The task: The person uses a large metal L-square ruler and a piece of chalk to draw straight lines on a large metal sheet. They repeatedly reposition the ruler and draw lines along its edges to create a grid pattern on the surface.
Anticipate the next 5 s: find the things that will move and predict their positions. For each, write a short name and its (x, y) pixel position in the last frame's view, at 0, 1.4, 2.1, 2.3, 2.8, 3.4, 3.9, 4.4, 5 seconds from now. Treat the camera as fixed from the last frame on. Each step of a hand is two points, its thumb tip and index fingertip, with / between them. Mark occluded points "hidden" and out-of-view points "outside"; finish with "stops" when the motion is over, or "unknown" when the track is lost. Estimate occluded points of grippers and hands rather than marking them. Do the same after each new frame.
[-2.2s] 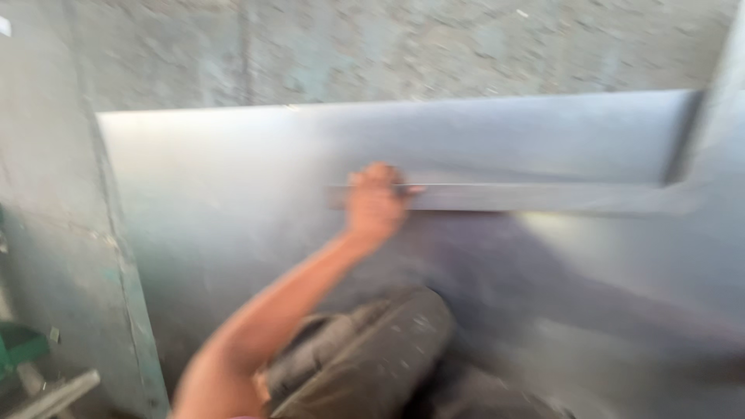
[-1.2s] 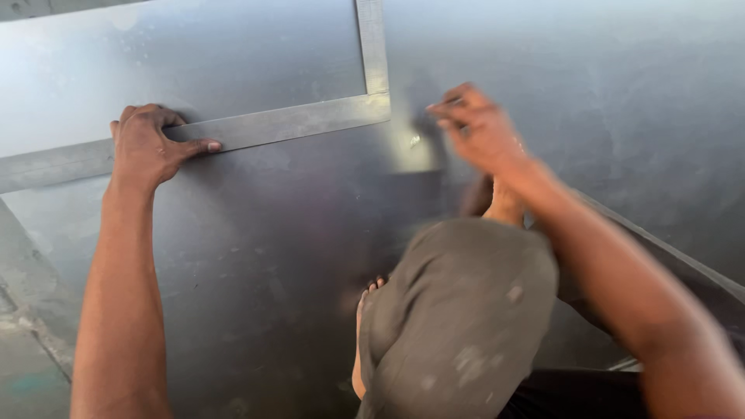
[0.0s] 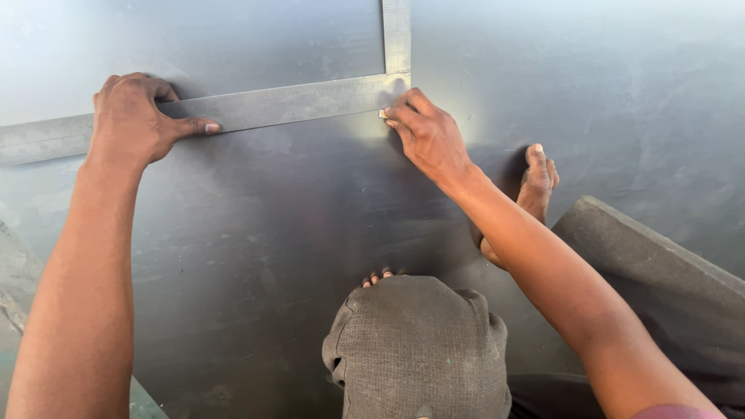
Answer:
metal L-square ruler: (274, 106) (277, 108) (279, 109) (262, 110) (218, 125) (245, 119) (253, 112) (261, 111) (266, 111)
small yellow marking chalk: (385, 114) (385, 185) (375, 201) (399, 123) (398, 124) (354, 151) (308, 129) (324, 169) (331, 198)
left hand: (216, 135)/(172, 107) (236, 131)/(198, 104) (236, 135)/(199, 111) (224, 136)/(187, 108) (178, 157)/(137, 123) (196, 149)/(157, 116) (207, 142)/(167, 108) (215, 138)/(175, 108) (216, 142)/(179, 112)
right hand: (388, 120)/(386, 114) (385, 187)/(387, 186) (376, 200)/(373, 196) (391, 133)/(394, 123) (402, 139)/(399, 145) (350, 159)/(347, 145) (305, 138)/(304, 126) (327, 168)/(318, 159) (333, 209)/(327, 202)

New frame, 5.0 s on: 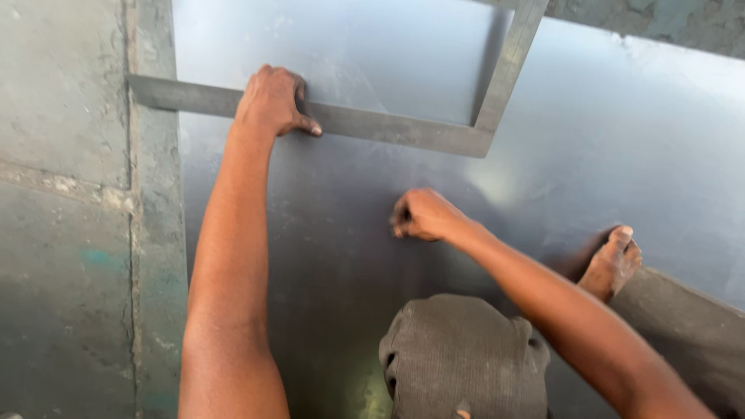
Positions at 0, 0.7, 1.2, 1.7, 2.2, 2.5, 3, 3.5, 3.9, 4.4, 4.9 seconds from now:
metal L-square ruler: (368, 125) (363, 122) (365, 125) (366, 124) (367, 123) (366, 122) (368, 122) (370, 122) (369, 126) (369, 149) (374, 142)
small yellow marking chalk: (398, 218) (396, 149) (390, 185) (390, 168) (390, 150) (386, 144) (387, 148) (384, 155) (386, 152) (390, 158) (393, 164)
left hand: (317, 137)/(296, 102) (316, 136)/(296, 103) (319, 134)/(297, 102) (320, 137)/(299, 104) (321, 135)/(300, 100) (323, 136)/(303, 101) (326, 137)/(304, 106) (330, 135)/(307, 103) (328, 139)/(308, 106) (317, 155)/(300, 123) (324, 148)/(307, 117)
right hand: (396, 228)/(393, 220) (397, 156)/(401, 150) (393, 190)/(389, 187) (387, 194)/(387, 192) (385, 152)/(386, 146) (393, 147)/(391, 147) (383, 153)/(385, 143) (382, 170)/(382, 168) (380, 154)/(381, 145) (362, 203)/(364, 203) (390, 168)/(391, 159)

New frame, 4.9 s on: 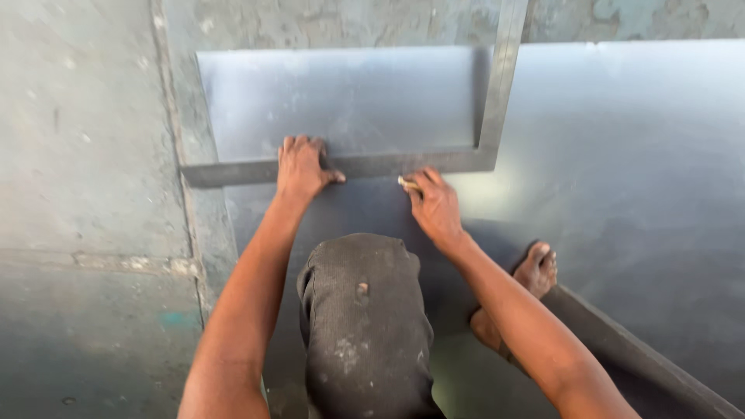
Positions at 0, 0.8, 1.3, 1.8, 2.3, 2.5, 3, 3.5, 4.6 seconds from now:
metal L-square ruler: (387, 165) (396, 155) (276, 158) (285, 162) (284, 162) (290, 162) (308, 157) (313, 156) (317, 159)
small yellow marking chalk: (409, 184) (421, 179) (430, 177) (411, 243) (404, 226) (396, 222) (350, 181) hidden (347, 230)
left hand: (343, 181)/(322, 156) (361, 169)/(339, 145) (211, 184)/(186, 152) (225, 187)/(205, 156) (226, 186)/(202, 154) (230, 188)/(208, 153) (240, 182)/(218, 155) (245, 179)/(223, 150) (252, 179)/(232, 148)
right hand: (407, 189)/(406, 181) (428, 193)/(425, 188) (423, 178)/(424, 170) (411, 250)/(409, 251) (403, 232)/(401, 221) (394, 228)/(393, 216) (347, 185)/(345, 176) (363, 189)/(356, 190) (346, 208)/(342, 199)

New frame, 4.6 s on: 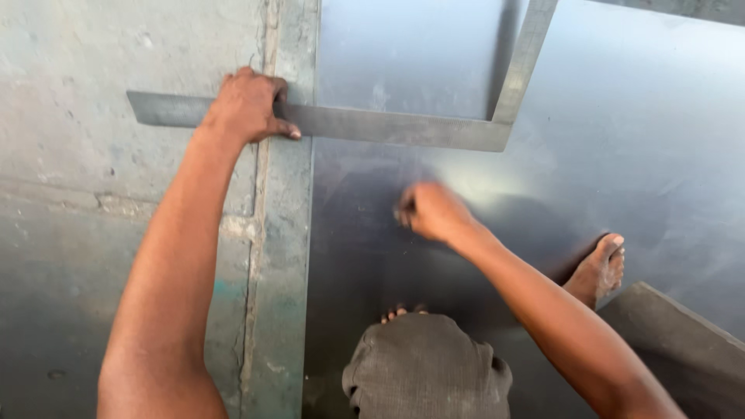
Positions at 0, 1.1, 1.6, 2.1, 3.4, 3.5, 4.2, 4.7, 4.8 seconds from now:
small yellow marking chalk: (403, 209) hidden (385, 147) (401, 160) (381, 231) (400, 178) (409, 194) (413, 152) hidden
right hand: (405, 185)/(402, 174) (402, 239)/(396, 234) (386, 154)/(384, 146) (395, 173)/(394, 162) (379, 225)/(375, 218) (394, 189)/(391, 181) (406, 194)/(399, 184) (420, 157)/(418, 153) (413, 181)/(410, 179)

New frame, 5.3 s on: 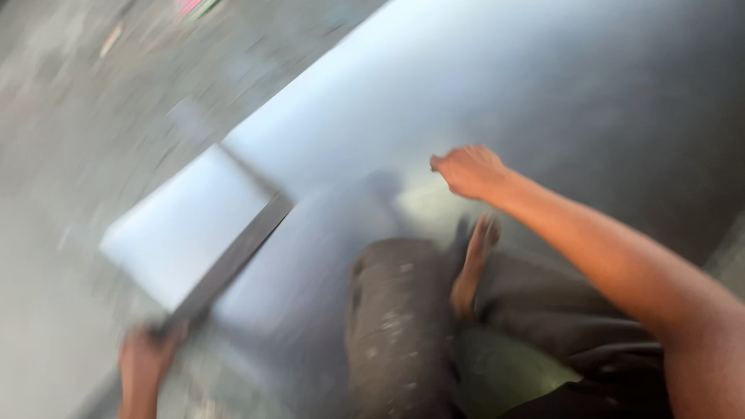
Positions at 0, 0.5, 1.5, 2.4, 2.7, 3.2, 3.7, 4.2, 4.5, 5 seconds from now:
metal L-square ruler: (231, 263) (333, 202) (584, 114) (606, 138) (568, 124) (615, 131) (707, 35) (705, 39) (718, 34) (729, 28)
left hand: (198, 317)/(162, 321) (356, 188)/(323, 180) (563, 128)/(540, 126) (581, 147)/(560, 148) (560, 142)/(537, 149) (643, 186)/(618, 184) (658, 96)/(638, 89) (672, 92)/(649, 84) (677, 92)/(654, 83) (684, 90)/(662, 82)
right hand: (454, 176)/(435, 169) (575, 289)/(567, 285) (691, 14)/(688, 19) (681, 48)/(680, 56) (651, 32)/(653, 33) (706, 30)/(705, 32) outside/(741, 11) outside (742, 52)/(741, 47) (736, 47)/(737, 44)

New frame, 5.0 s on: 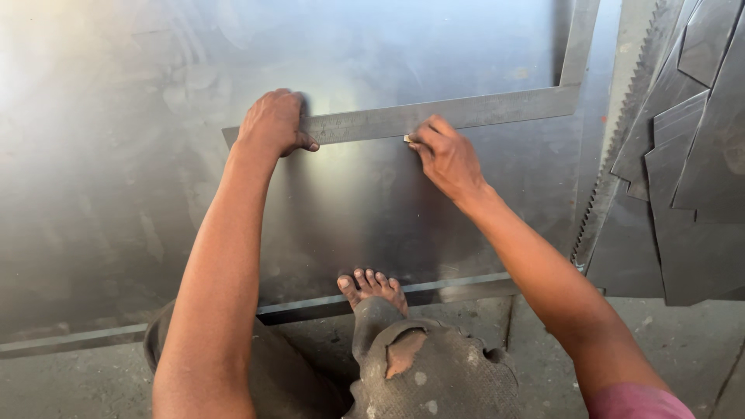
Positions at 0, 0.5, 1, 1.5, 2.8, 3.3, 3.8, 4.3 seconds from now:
metal L-square ruler: (456, 113) (455, 111) (451, 112) (456, 111) (461, 111) (491, 108) (496, 110) (497, 111)
small yellow marking chalk: (410, 140) (412, 136) (421, 141) (412, 198) (411, 140) (290, 157) (283, 158) hidden
left hand: (313, 151)/(297, 119) (316, 148)/(299, 116) (316, 148)/(300, 118) (322, 147)/(305, 115) (324, 143)/(309, 116) (361, 108)/(360, 104) (373, 122)/(371, 112) (371, 109)/(373, 108)
right hand: (413, 142)/(413, 137) (424, 148)/(419, 150) (413, 143)/(418, 135) (415, 192)/(411, 188) (410, 169)/(411, 164) (285, 164)/(286, 154) (287, 162)/(289, 160) (311, 231)/(313, 227)

